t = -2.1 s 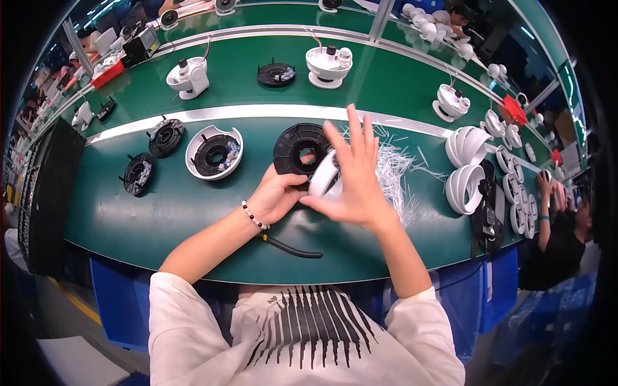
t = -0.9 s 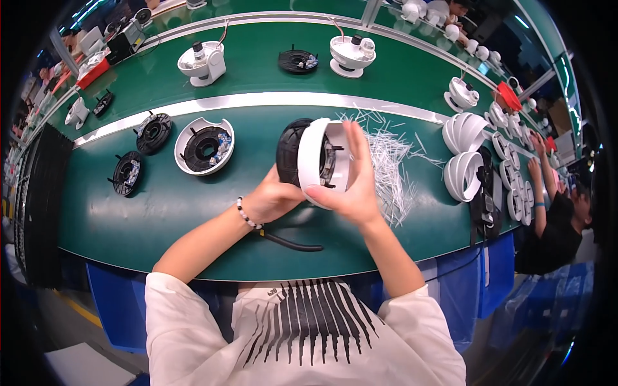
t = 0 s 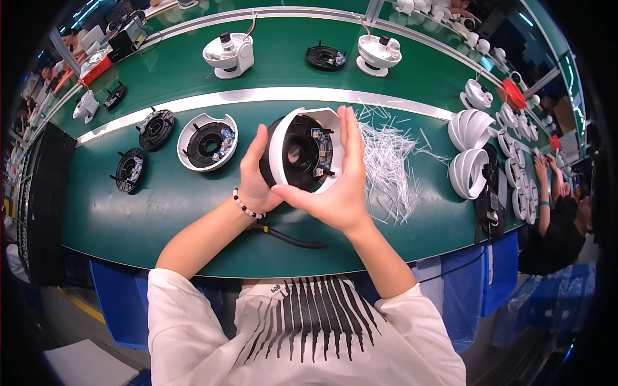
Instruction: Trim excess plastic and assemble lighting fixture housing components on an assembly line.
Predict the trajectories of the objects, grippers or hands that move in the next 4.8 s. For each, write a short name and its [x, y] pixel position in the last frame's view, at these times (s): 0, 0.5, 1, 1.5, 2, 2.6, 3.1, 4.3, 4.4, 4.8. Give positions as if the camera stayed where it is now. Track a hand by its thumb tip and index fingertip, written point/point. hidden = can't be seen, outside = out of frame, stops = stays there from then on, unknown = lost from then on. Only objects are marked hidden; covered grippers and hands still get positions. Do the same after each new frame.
black disc with circuit board: [297, 152] [298, 150] [298, 152] [290, 146] [256, 109] stops
white ring shell: [304, 152] [297, 150] [296, 152] [289, 144] [258, 107] [257, 100] stops
black and yellow cutting pliers: [275, 234] [275, 234] [275, 234] [275, 234] [278, 211] [470, 37] [443, 42] [489, 37] [495, 39] [533, 92]
black disc with circuit board: [325, 57] [325, 57] [325, 57] [325, 57] [325, 57] [325, 57] [325, 57] [436, 45] [437, 48] [440, 58]
left hand: [260, 119]/[309, 114] [251, 120]/[298, 107] [264, 130]/[306, 114] [266, 114]/[283, 115] [254, 80]/[258, 83] [402, 32]/[401, 32] [425, 56]/[423, 55] [414, 77]/[417, 70] [413, 75]/[415, 69] [404, 78]/[410, 76]
right hand: [281, 189]/[353, 111] [269, 186]/[342, 111] [270, 192]/[331, 109] [271, 193]/[326, 121] [320, 221]/[291, 191] [487, 49]/[482, 38] [452, 41]/[452, 41] [504, 49]/[500, 37] [508, 52]/[504, 38] [542, 103]/[542, 78]

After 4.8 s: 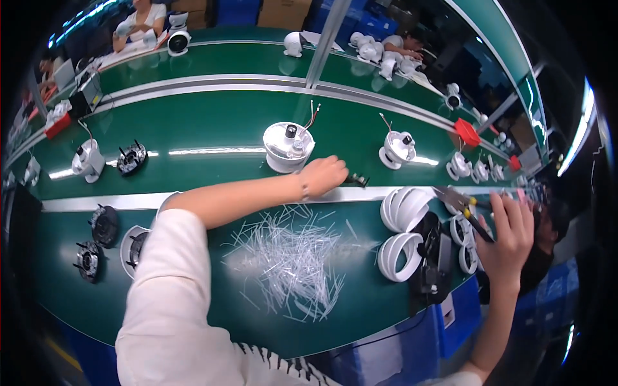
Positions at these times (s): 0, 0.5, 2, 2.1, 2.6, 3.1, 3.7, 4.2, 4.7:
black and yellow cutting pliers: [468, 210] [337, 118] [351, 127] [352, 129] [371, 106] [361, 131] [365, 135] [376, 137] [368, 137]
black disc with circuit board: [351, 179] [187, 317] [178, 311] stops
left hand: [324, 180]/[331, 176] [173, 335]/[179, 326] [170, 333]/[165, 318] stops
right hand: [480, 215]/[487, 188] [356, 127]/[352, 116] [368, 137]/[366, 125] [369, 137]/[367, 127] [383, 119]/[385, 105] [368, 148]/[380, 138] [373, 147]/[383, 133] [383, 149]/[391, 138] [384, 149]/[388, 136]

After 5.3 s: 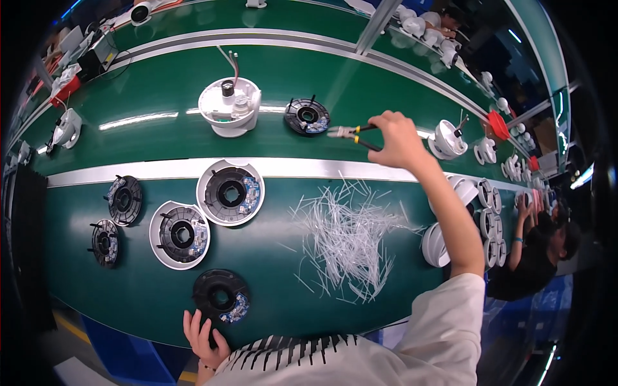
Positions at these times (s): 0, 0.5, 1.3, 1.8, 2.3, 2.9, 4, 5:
black and yellow cutting pliers: [355, 134] [342, 134] [332, 178] [142, 297] [175, 144] [349, 82] [369, 91] [353, 141]
black disc with circuit board: [307, 117] [318, 118] [277, 147] [138, 287] [128, 265] stops
left hand: [212, 331]/[207, 320] [212, 333]/[206, 321] [210, 339]/[207, 331] [208, 355]/[205, 352] [203, 337]/[201, 331] [206, 329]/[203, 323] [208, 329]/[205, 320] [205, 339]/[200, 333]
right hand: [376, 149]/[375, 124] [355, 150]/[359, 126] [353, 192]/[346, 158] [161, 291]/[139, 277] [227, 146]/[196, 109] [372, 88]/[360, 65] [389, 96]/[386, 85] [374, 150]/[374, 138]

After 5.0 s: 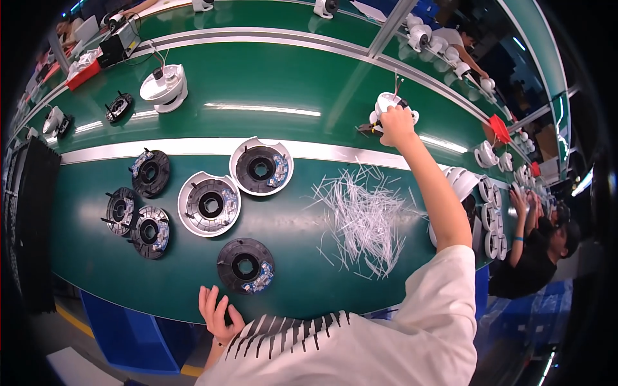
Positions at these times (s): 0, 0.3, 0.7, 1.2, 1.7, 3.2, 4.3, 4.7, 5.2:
black and yellow cutting pliers: [372, 128] [381, 128] [431, 162] [433, 223] [406, 222] [411, 215] [394, 185] [395, 188] [396, 190]
white housing with black insert: [210, 204] [210, 204] [214, 218] [197, 183] [348, 115] [466, 158] stops
white fixture base with wires: [164, 87] [164, 87] [164, 87] [164, 87] [164, 87] [164, 87] [358, 174] [355, 170] [359, 166]
left hand: [228, 306]/[225, 297] [226, 307]/[224, 299] [225, 269]/[214, 230] [205, 207]/[211, 183] [349, 135]/[356, 125] [283, 101]/[265, 105] [334, 195]/[332, 155] [336, 193]/[334, 151] [347, 188]/[345, 152]
right hand: [390, 137]/[389, 126] [394, 137]/[395, 124] [429, 176]/[436, 161] [421, 234]/[430, 218] [408, 231]/[419, 218] [411, 223]/[424, 208] [397, 205]/[415, 184] [398, 206]/[414, 187] [397, 202]/[407, 190]

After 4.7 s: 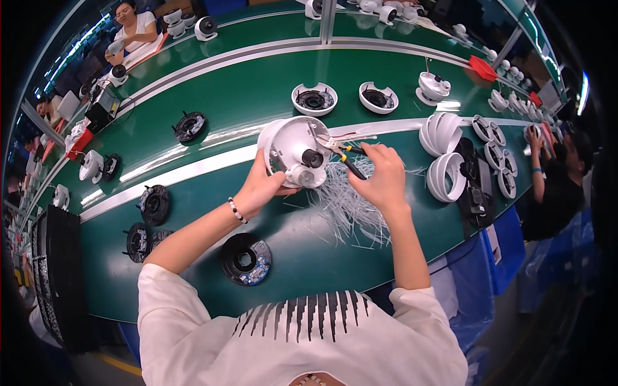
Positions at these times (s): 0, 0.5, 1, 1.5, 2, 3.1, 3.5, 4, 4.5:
black and yellow cutting pliers: [345, 154] [352, 157] [362, 152] [374, 168] [376, 192] [362, 237] [362, 229] [345, 205] [336, 177]
black disc with circuit board: [189, 126] [189, 126] [189, 126] [189, 126] [226, 115] [211, 198] [209, 221] [205, 208] [205, 208]
black disc with circuit board: [111, 166] [111, 166] [111, 166] [111, 166] [111, 166] [111, 166] [111, 166] [141, 161] [165, 132]
white fixture base with wires: [295, 152] [307, 146] [313, 134] [269, 94] [336, 90] stops
left hand: [286, 177]/[279, 143] [297, 169]/[290, 140] [300, 158]/[296, 132] [270, 108]/[275, 104] [234, 112]/[251, 123] [208, 206]/[216, 208] [195, 246]/[204, 246] [150, 161]/[142, 150] [160, 147]/[157, 137]
right hand: [355, 171]/[364, 147] [357, 168]/[364, 154] [361, 165]/[369, 151] [373, 176]/[383, 156] [377, 199]/[385, 179] [356, 235]/[360, 223] [351, 231]/[359, 216] [344, 211]/[345, 193] [343, 186]/[350, 165]

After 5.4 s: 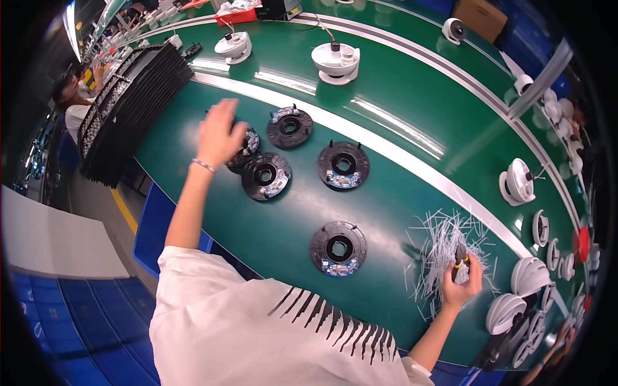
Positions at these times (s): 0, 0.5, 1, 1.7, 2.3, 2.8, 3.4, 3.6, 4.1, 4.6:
black and yellow cutting pliers: [460, 262] hidden hidden [457, 264] [454, 256] [455, 263] [434, 273] [413, 257] [321, 56] [322, 45]
black disc with circuit board: [338, 248] [338, 248] [338, 248] [338, 248] [358, 242] [307, 203] [144, 256] [144, 256] [144, 256] hidden
black disc with circuit board: [266, 176] [251, 167] [202, 141] [198, 153] stops
black disc with circuit board: [290, 126] [262, 116] [211, 106] [216, 113] stops
black disc with circuit board: [243, 149] [213, 147] [175, 134] stops
black disc with circuit board: [343, 165] [343, 165] [343, 165] [343, 165] [341, 156] [260, 140] [220, 141] stops
black disc with circuit board: [266, 97] [214, 120] [183, 108] stops
left hand: [244, 132]/[237, 105] [270, 144]/[257, 120] [216, 121]/[208, 107] [233, 121]/[215, 105] [351, 243]/[365, 196] [298, 205]/[288, 163] [371, 279]/[399, 243] [408, 253]/[418, 249] [339, 104]/[357, 113] [364, 74]/[382, 83]

